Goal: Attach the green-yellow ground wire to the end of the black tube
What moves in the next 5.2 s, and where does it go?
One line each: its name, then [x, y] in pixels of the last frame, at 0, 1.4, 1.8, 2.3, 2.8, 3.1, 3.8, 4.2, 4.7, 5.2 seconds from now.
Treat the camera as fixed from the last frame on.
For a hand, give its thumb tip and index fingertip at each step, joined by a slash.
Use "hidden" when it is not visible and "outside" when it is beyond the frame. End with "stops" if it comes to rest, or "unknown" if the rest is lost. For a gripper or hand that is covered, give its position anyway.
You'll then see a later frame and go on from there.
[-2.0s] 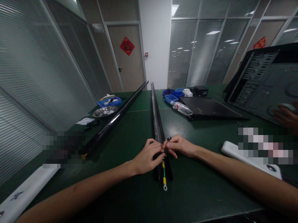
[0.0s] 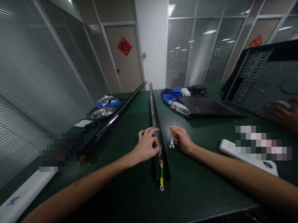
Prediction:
small silver wrench: [172, 136] [172, 137] [172, 136] [172, 136] [169, 142] [170, 142] [166, 145] stops
left hand: [158, 148]/[158, 150] [167, 154]/[166, 148] [169, 153]/[167, 147] [164, 140]/[168, 139] [162, 151]/[166, 151] [165, 155]/[166, 153] [164, 155]/[167, 154] [164, 155]/[165, 154] stops
right hand: [171, 126]/[171, 133] [170, 128]/[170, 134] [170, 127]/[171, 134] [172, 126]/[171, 133] [168, 132]/[167, 139] [169, 132]/[167, 139] [164, 139]/[164, 147] [164, 141]/[164, 149] stops

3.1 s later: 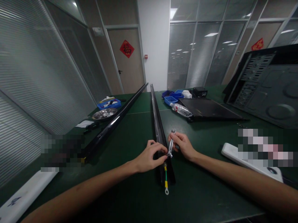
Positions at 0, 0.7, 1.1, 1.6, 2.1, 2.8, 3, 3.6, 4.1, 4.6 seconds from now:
right hand: [171, 135]/[169, 142] [166, 142]/[166, 150] [165, 143]/[166, 151] [165, 144]/[165, 151] [166, 144]/[167, 152] [166, 146]/[166, 153] [166, 146]/[166, 153] [170, 143]/[167, 145] [169, 145]/[163, 146] [169, 145]/[164, 146]

